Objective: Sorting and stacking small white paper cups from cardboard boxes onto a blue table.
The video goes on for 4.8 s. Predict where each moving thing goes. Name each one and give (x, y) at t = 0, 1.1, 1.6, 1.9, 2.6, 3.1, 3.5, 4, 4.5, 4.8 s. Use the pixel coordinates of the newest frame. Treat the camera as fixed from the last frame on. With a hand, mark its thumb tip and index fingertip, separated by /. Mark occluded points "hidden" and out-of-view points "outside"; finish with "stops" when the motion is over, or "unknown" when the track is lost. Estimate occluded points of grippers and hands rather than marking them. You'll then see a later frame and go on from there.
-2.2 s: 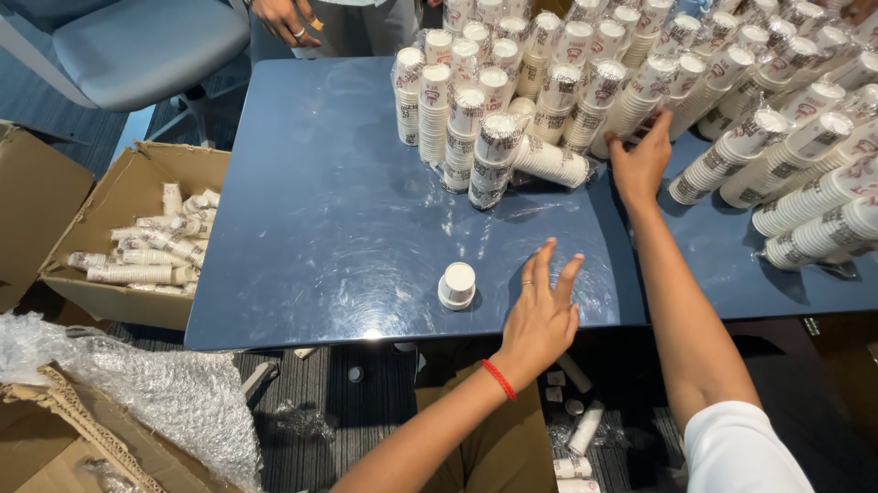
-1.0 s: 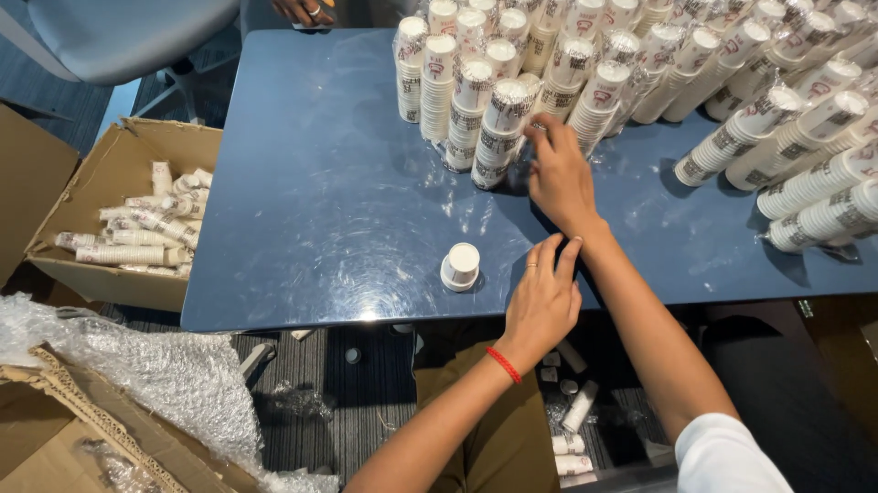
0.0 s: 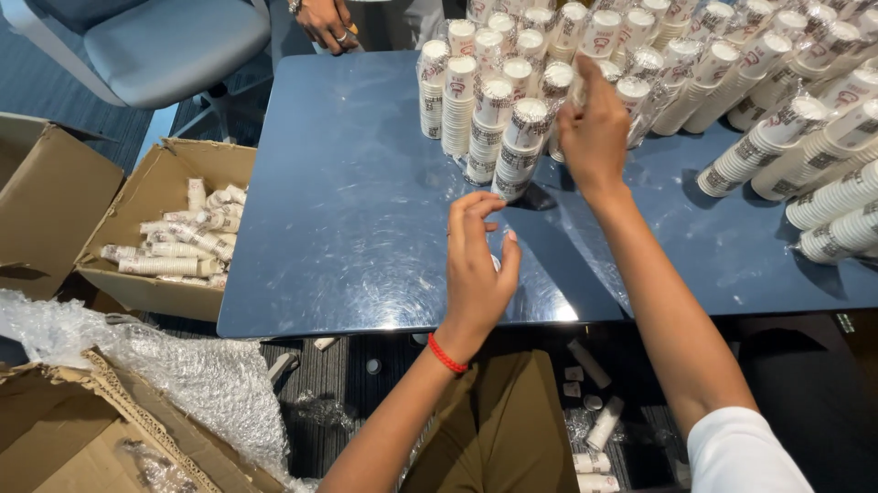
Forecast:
wrapped sleeve of paper cups: (630, 104) (630, 104) (630, 104) (630, 104) (630, 104) (630, 104) (600, 132) (597, 131) hidden hidden
wrapped sleeve of paper cups: (761, 147) (761, 147) (710, 112) (707, 115) (648, 134) (643, 125) (638, 118) (638, 113) hidden hidden
left hand: (509, 234)/(501, 205) (531, 178)/(537, 106) (511, 208)/(498, 145) (520, 212)/(510, 146) (527, 211)/(536, 145) (527, 202)/(525, 141) (525, 202)/(528, 154) (459, 246)/(452, 212) outside outside
right hand: (573, 113)/(582, 61) (734, 163)/(837, 148) (673, 131)/(722, 86) (665, 137)/(695, 92) (601, 153)/(671, 113) (614, 159)/(677, 127) (573, 174)/(656, 132) (614, 223)/(665, 199) outside outside

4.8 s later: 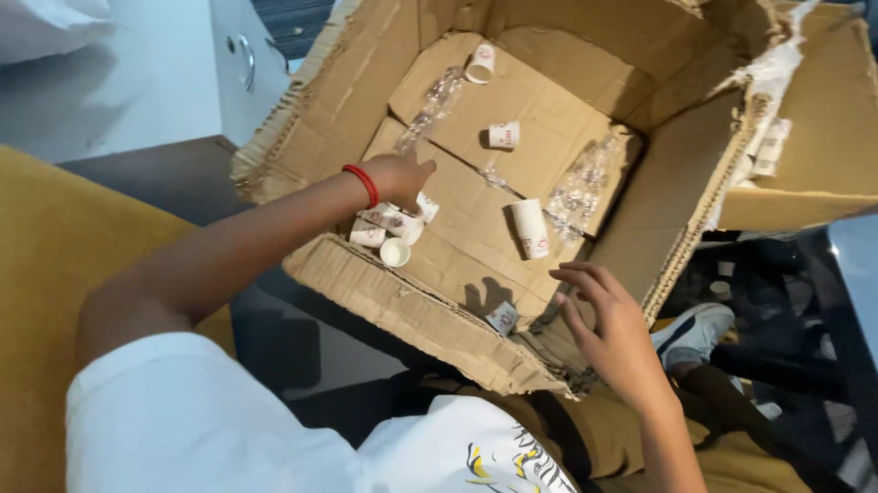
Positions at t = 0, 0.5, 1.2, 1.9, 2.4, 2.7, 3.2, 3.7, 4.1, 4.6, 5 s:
tall stack of paper cups: (530, 227) (530, 227) (530, 227) (530, 227) (530, 227) (530, 227) (530, 227) (530, 231) (550, 233) (564, 191) (718, 294)
bunch of loose paper cups: (394, 222) (431, 236) (451, 263) (479, 286) (472, 275) (486, 264) (484, 253) (507, 216) (518, 231) (526, 192) (688, 298)
pair of white paper cups: (502, 318) (494, 312) (501, 290) (508, 287) (514, 274) (520, 275) (521, 270) (561, 240) (546, 250) (609, 226) (843, 431)
left hand: (414, 216)/(426, 172) (421, 270)/(445, 202) (421, 288)/(459, 254) (460, 304)/(490, 276) (452, 301)/(495, 270) (461, 287)/(507, 294) (466, 272)/(476, 269) (516, 229)/(511, 214) (529, 238)/(526, 225) (534, 207)/(533, 198) (686, 317)/(686, 284)
right hand: (564, 293)/(562, 271) (494, 323)/(497, 294) (505, 318)/(492, 302) (504, 325)/(496, 304) (500, 323)/(498, 300) (503, 325)/(502, 310) (527, 307)/(510, 269) (535, 266)/(561, 240) (523, 268)/(551, 240) (581, 260)/(606, 230) (836, 435)/(811, 413)

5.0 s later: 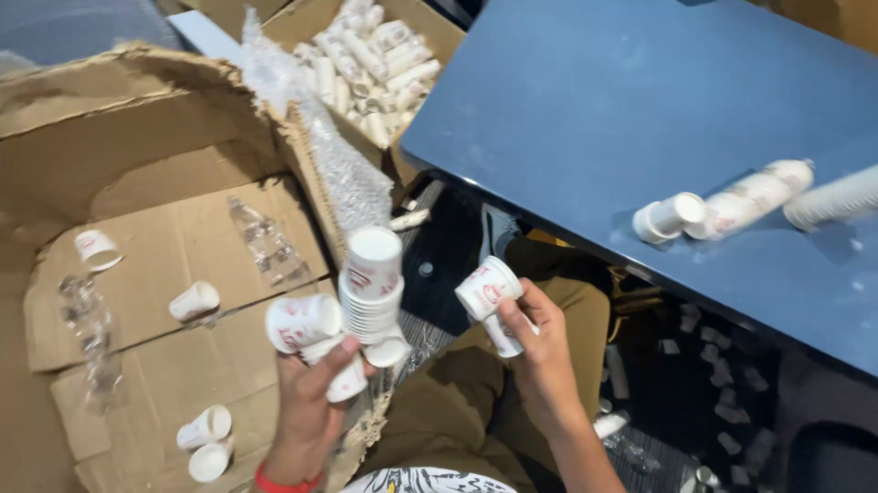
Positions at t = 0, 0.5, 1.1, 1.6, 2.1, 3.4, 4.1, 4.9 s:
tall stack of paper cups: (372, 283) (604, 219) (613, 135) (612, 131) (623, 130) (643, 137) (684, 169) (676, 197)
bunch of loose paper cups: (320, 342) (555, 258) (561, 179) (562, 169) (568, 167) (575, 168) (583, 181) (581, 171)
pair of white paper cups: (495, 301) (739, 314) (760, 194) (821, 233) (785, 196) (759, 192) (782, 210) (769, 252)
wrapped sleeve of cups with dark print: (750, 199) (750, 199) (760, 112) (780, 59) stops
wrapped sleeve of cups with red print: (837, 200) (837, 200) (837, 200) outside outside stops
left hand: (352, 339)/(338, 308) (599, 262)/(591, 238) (611, 169)/(598, 152) (607, 162)/(595, 148) (611, 162)/(604, 152) (617, 169)/(612, 156) (624, 191)/(620, 177) (619, 173)/(610, 157)
right hand: (498, 305)/(486, 297) (753, 313)/(747, 282) (770, 182)/(773, 155) (831, 224)/(810, 220) (786, 191)/(781, 199) (744, 203)/(775, 201) (655, 184)/(766, 130) (746, 249)/(775, 226)

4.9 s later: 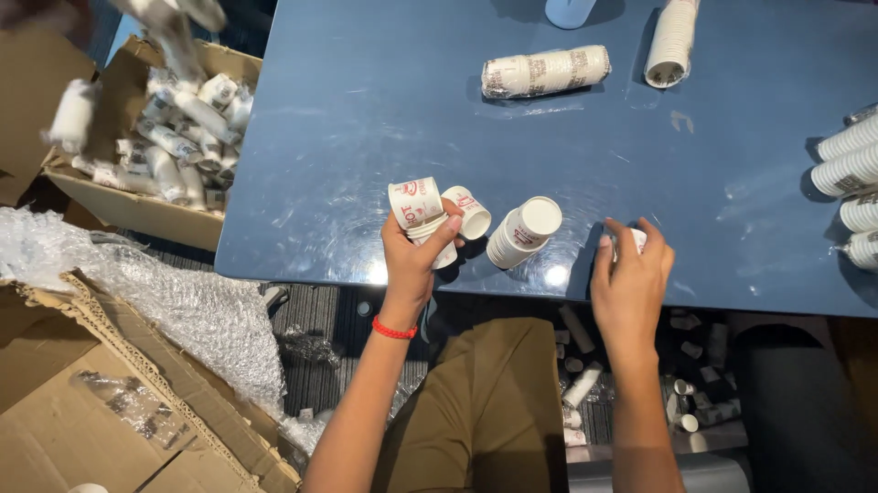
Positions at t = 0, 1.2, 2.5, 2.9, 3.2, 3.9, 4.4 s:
bunch of loose paper cups: (428, 216) (433, 236) (437, 258) (402, 232) (395, 227) (385, 241) (385, 241)
pair of white paper cups: (627, 242) (476, 296) (542, 272) (463, 279) (390, 224) hidden hidden
clear plastic sleeve bag: (132, 409) (132, 409) (132, 409) (132, 409) (132, 409) (132, 409) (106, 418)
left hand: (456, 219)/(443, 202) (438, 253)/(458, 223) (470, 268)/(435, 228) (426, 250)/(395, 191) (405, 250)/(361, 180) (373, 262)/(370, 159) (126, 469)/(114, 434)
right hand: (608, 243)/(624, 213) (466, 297)/(479, 279) (529, 290)/(553, 275) (451, 288)/(484, 262) (388, 241)/(401, 217) (386, 308)/(385, 290) outside

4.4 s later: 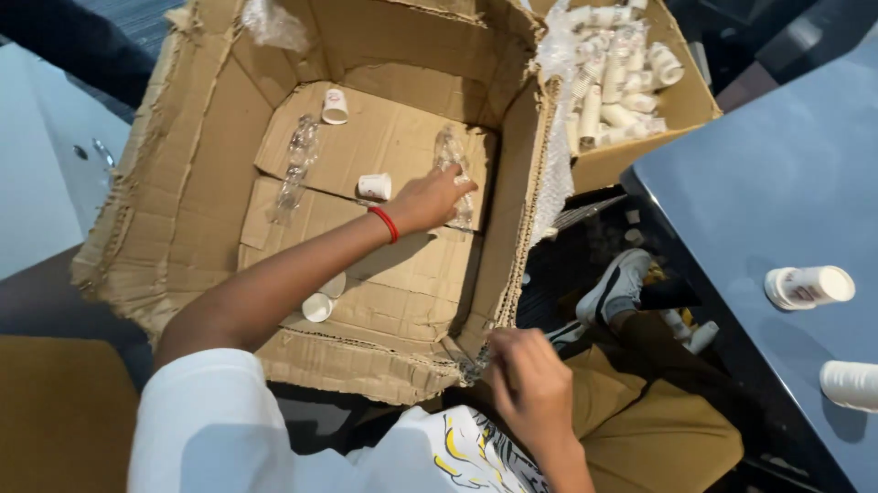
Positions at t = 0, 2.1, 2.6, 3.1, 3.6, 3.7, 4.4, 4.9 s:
clear plastic sleeve bag: (453, 171) (861, 453) outside outside outside outside outside outside
left hand: (456, 207)/(473, 185) (820, 426)/(843, 424) outside outside outside outside outside outside
right hand: (503, 354)/(501, 336) outside (764, 465)/(789, 464) outside outside outside outside outside

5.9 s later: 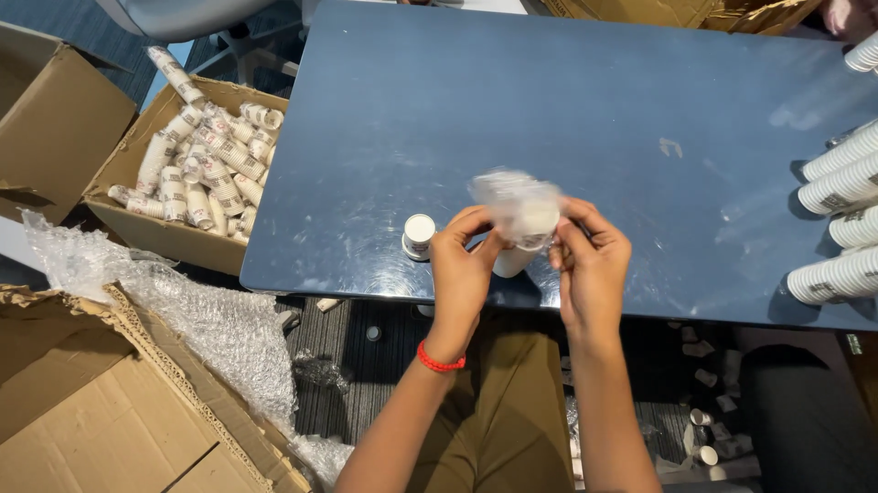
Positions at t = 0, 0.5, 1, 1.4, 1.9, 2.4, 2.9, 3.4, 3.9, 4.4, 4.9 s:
tall stack of paper cups: (528, 233) (528, 233) (540, 236) (518, 246) (538, 283) (549, 302) (542, 282) (544, 281) (529, 288) (576, 283) (551, 267)
clear plastic sleeve bag: (516, 203) (531, 172) (568, 209) (519, 228) (550, 276) (558, 299) (546, 278) (545, 284) (527, 298) (598, 288) (553, 258)
left hand: (505, 227)/(509, 213) (497, 225)/(503, 206) (512, 283)/(501, 233) (527, 298)/(496, 248) (501, 299)/(497, 284) (509, 316)/(504, 293) (524, 303)/(502, 293) (516, 300)/(510, 291) (494, 303)/(487, 291) (576, 325)/(569, 273) (559, 263)/(571, 215)
right hand: (565, 222)/(558, 206) (542, 236)/(535, 222) (534, 269)/(531, 254) (533, 305)/(539, 282) (516, 328)/(524, 333) (511, 341)/(519, 346) (504, 360)/(520, 366) (536, 334)/(540, 341) (524, 362)/(525, 366) (668, 306)/(635, 308) (551, 258)/(555, 245)

